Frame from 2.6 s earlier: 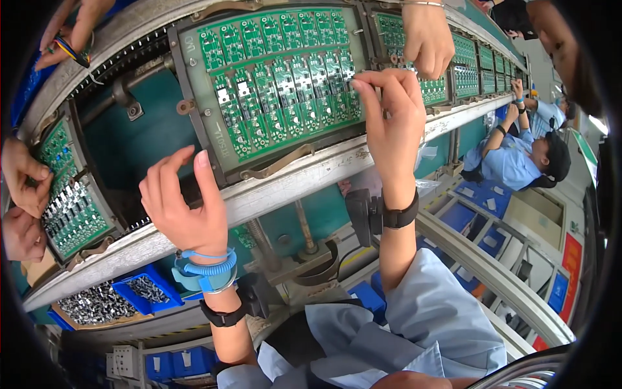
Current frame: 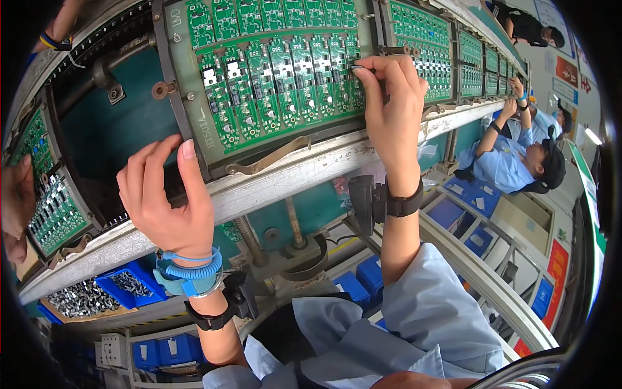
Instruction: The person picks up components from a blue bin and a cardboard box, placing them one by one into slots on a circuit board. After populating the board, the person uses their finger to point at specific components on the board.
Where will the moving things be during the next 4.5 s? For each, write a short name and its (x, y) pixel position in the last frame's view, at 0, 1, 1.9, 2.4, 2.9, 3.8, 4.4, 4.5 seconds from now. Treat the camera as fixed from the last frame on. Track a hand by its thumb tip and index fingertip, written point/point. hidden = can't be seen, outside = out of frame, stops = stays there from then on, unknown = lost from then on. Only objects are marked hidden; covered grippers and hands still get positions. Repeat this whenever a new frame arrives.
small black capacitor: (356, 66) (347, 66) (364, 93) hidden hidden hidden hidden hidden
right hand: (362, 72)/(364, 66) (356, 74)/(356, 64) (387, 153)/(372, 99) (226, 378)/(210, 384) (110, 357)/(105, 354) (96, 365)/(94, 361) outside outside

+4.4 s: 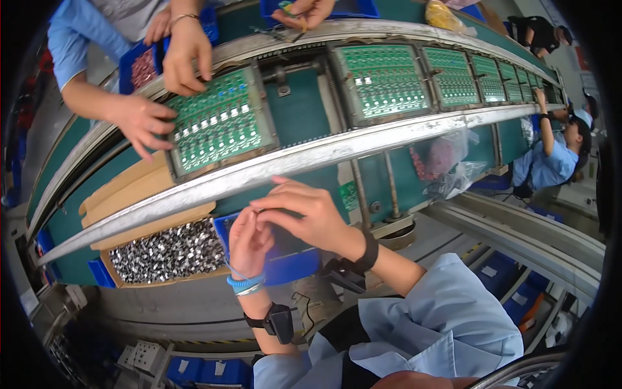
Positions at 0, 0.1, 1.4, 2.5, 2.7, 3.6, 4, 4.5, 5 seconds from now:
small silver and black connector: hidden (296, 191) (377, 77) stops
small silver and black connector: hidden hidden hidden (352, 141) (363, 125) (389, 73) stops
left hand: (244, 210)/(260, 209) (292, 180)/(308, 180) (339, 113)/(352, 107) (337, 106)/(360, 104) (353, 109)/(367, 107) (365, 110)/(369, 102) (359, 113)/(363, 101) stops
right hand: (265, 223)/(257, 215) (316, 184)/(311, 172) (377, 73)/(373, 66) (362, 126)/(354, 116) (370, 115)/(364, 107) (394, 70)/(392, 63) (389, 70)/(387, 64) stops

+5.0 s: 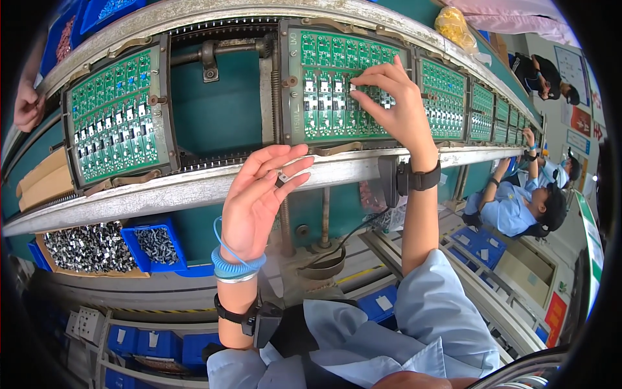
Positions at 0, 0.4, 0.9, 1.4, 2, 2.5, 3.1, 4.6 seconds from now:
small silver and black connector: (282, 177) (282, 174) (289, 175) (306, 168) (374, 91) stops
left hand: (273, 175)/(287, 145) (269, 173)/(284, 141) (272, 175)/(292, 147) (300, 161)/(315, 173) (294, 171)/(303, 148) (298, 167)/(300, 136) (315, 172)/(313, 137) (269, 175)/(286, 146)
right hand: (360, 92)/(357, 81) (357, 116)/(349, 99) (310, 192)/(295, 180) (332, 179)/(326, 154) (384, 99)/(387, 89) (383, 91)/(384, 78) (401, 93)/(403, 82) (353, 127)/(348, 108)

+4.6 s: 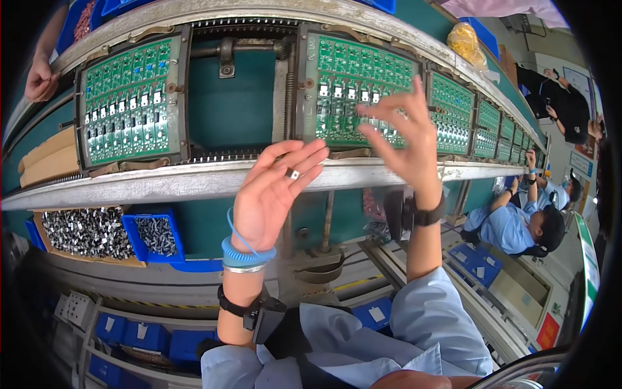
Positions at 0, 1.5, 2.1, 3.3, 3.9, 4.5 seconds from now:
small silver and black connector: (293, 174) (373, 153) (399, 85) (398, 102) stops
small silver and black connector: hidden hidden hidden hidden (328, 237) (443, 131)
left hand: (281, 167)/(299, 141) (350, 135)/(348, 153) (256, 111)/(267, 103) (314, 155)/(334, 137) (314, 225)/(320, 214) (96, 248)/(98, 239)
right hand: (363, 128)/(361, 110) (397, 158)/(402, 138) (406, 91)/(409, 80) (336, 178)/(333, 165) (335, 247)/(337, 239) (444, 140)/(449, 128)

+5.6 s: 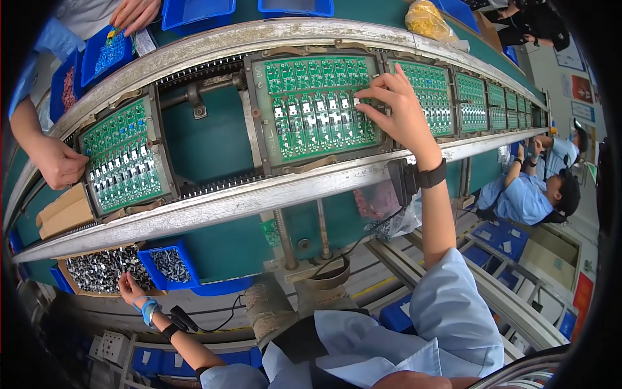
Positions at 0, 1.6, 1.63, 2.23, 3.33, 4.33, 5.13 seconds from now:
green circuit board panel in carrier: (321, 105) (321, 105) (321, 105) (321, 105) (321, 105) (321, 105) (292, 115)
small silver and black connector: hidden (252, 267) (250, 272) (376, 115) hidden (375, 102) hidden
left hand: (126, 272)/(123, 272) (237, 265)/(240, 249) (241, 272)/(245, 257) (194, 203)/(196, 197) (202, 170)/(204, 166) (201, 173)/(202, 172) (206, 210)/(182, 187)
right hand: (364, 106)/(361, 96) (254, 278)/(235, 263) (256, 283)/(236, 268) (382, 124)/(378, 112) unknown

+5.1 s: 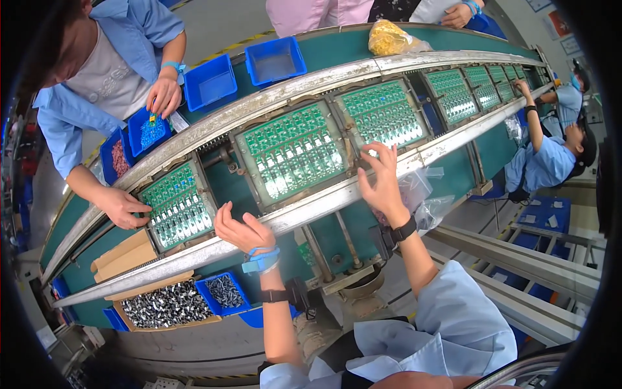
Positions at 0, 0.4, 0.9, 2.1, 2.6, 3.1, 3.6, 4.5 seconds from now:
green circuit board panel in carrier: (292, 153) (261, 165) (255, 166) (262, 165) stops
green circuit board panel in carrier: (383, 116) (355, 125) (349, 126) (365, 126) stops
left hand: (244, 212)/(229, 203) (243, 213)/(227, 204) (240, 210)/(226, 202) (266, 191)/(253, 186) (251, 211)/(244, 206) (244, 221)/(238, 215) (242, 280)/(235, 274) (226, 313)/(214, 310)
right hand: (362, 171)/(363, 156) (331, 186)/(329, 170) (323, 185)/(320, 171) (355, 165)/(355, 154) (351, 178)/(351, 165) (342, 190)/(341, 176) (325, 218)/(320, 206) (221, 320)/(221, 318)

